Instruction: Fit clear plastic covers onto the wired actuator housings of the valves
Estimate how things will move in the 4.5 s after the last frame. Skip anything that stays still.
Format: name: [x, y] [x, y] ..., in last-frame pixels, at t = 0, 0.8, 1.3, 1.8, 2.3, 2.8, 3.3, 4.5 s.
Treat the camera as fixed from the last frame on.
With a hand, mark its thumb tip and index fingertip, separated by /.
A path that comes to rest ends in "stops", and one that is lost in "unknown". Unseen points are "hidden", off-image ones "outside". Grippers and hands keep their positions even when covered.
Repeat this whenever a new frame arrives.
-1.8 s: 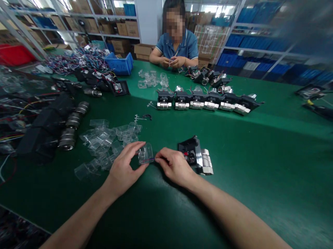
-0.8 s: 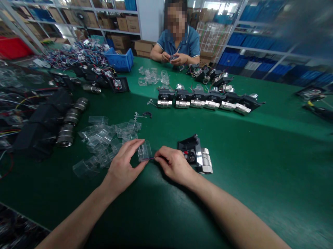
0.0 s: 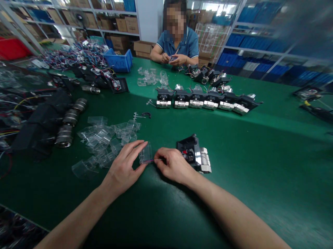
clear plastic cover: [146, 153] [146, 153] [146, 153] [147, 154] [151, 154] [149, 155] [151, 156] [153, 156]
left hand: [145, 158]/[149, 142] [146, 157]/[148, 142] [147, 157]/[148, 142] [148, 159]/[148, 141] [152, 159]/[154, 143] [152, 160]/[152, 143] [153, 163]/[152, 148] [155, 163]/[148, 157]

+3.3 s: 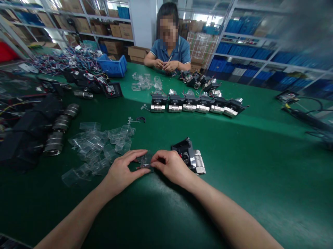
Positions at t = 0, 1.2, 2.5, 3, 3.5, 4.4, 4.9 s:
left hand: [148, 167]/[146, 152] [149, 168]/[143, 161] [150, 167]/[141, 167] [150, 167]/[141, 167] [152, 168]/[145, 166] [153, 169]/[147, 169] [153, 169]/[147, 169]
right hand: [153, 164]/[152, 165] [157, 163]/[153, 167] [158, 164]/[155, 167] [158, 165]/[156, 167] [161, 165]/[156, 164] [160, 166]/[150, 159] [159, 167]/[152, 160]

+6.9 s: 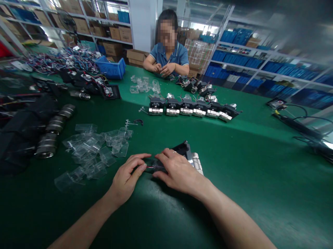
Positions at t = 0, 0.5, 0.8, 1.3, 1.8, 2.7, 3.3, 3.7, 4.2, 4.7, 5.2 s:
clear plastic cover: [154, 165] [157, 165] [156, 165] [163, 165] [170, 159] [169, 158] [166, 157] [166, 159] [168, 156] [166, 156] [169, 163]
metal valve with black wired actuator housing: [187, 158] [187, 158] [187, 158] [182, 160] [183, 165] stops
left hand: [144, 164]/[147, 170] [150, 170]/[150, 172] [153, 167]/[151, 178] [153, 175]/[159, 177] [148, 167]/[147, 176] [162, 166]/[163, 170] [159, 166]/[159, 169] [161, 168]/[159, 172] [156, 162]/[153, 167] [157, 164]/[158, 164] [160, 164]/[159, 173]
right hand: [155, 173]/[156, 158] [157, 174]/[152, 156] [154, 174]/[151, 155] [160, 169]/[159, 153] [171, 167]/[169, 153] [171, 170]/[167, 154] [165, 168]/[166, 153] [166, 171]/[164, 155] [168, 168]/[167, 153] [164, 168]/[166, 153] [171, 161]/[176, 159]

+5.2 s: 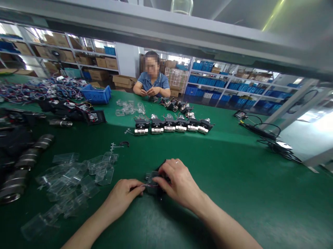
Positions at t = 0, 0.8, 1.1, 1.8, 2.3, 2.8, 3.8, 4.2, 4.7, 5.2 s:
clear plastic cover: [152, 181] [147, 185] [148, 186] [147, 186] [147, 188] stops
left hand: [145, 184]/[145, 194] [147, 195]/[151, 169] [147, 195]/[153, 176] [148, 196]/[148, 177] [148, 196]/[153, 180] [146, 195]/[153, 181] [146, 194]/[152, 179] [147, 194]/[152, 180] [146, 194]/[152, 179] [147, 196]/[156, 181]
right hand: [154, 178]/[159, 176] [161, 187]/[160, 191] [161, 187]/[159, 191] [160, 185]/[157, 187] [156, 189]/[154, 191] [156, 191]/[156, 192] [157, 190]/[155, 193] [155, 190]/[154, 192] [156, 190]/[155, 193] [156, 192]/[156, 195]

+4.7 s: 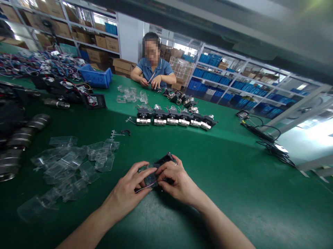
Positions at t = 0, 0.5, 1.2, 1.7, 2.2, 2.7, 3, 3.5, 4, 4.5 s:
left hand: [149, 184]/[155, 171] [150, 186]/[159, 173] [150, 182]/[146, 172] [149, 192]/[154, 170] [150, 183]/[156, 173] [147, 182]/[153, 168] [146, 181]/[153, 165] stops

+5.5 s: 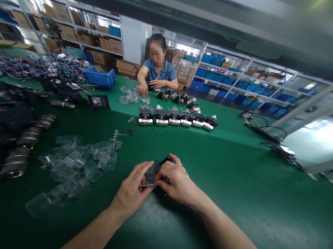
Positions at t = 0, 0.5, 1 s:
right hand: [158, 182]/[157, 184] [155, 181]/[156, 182] [149, 196]/[150, 164]

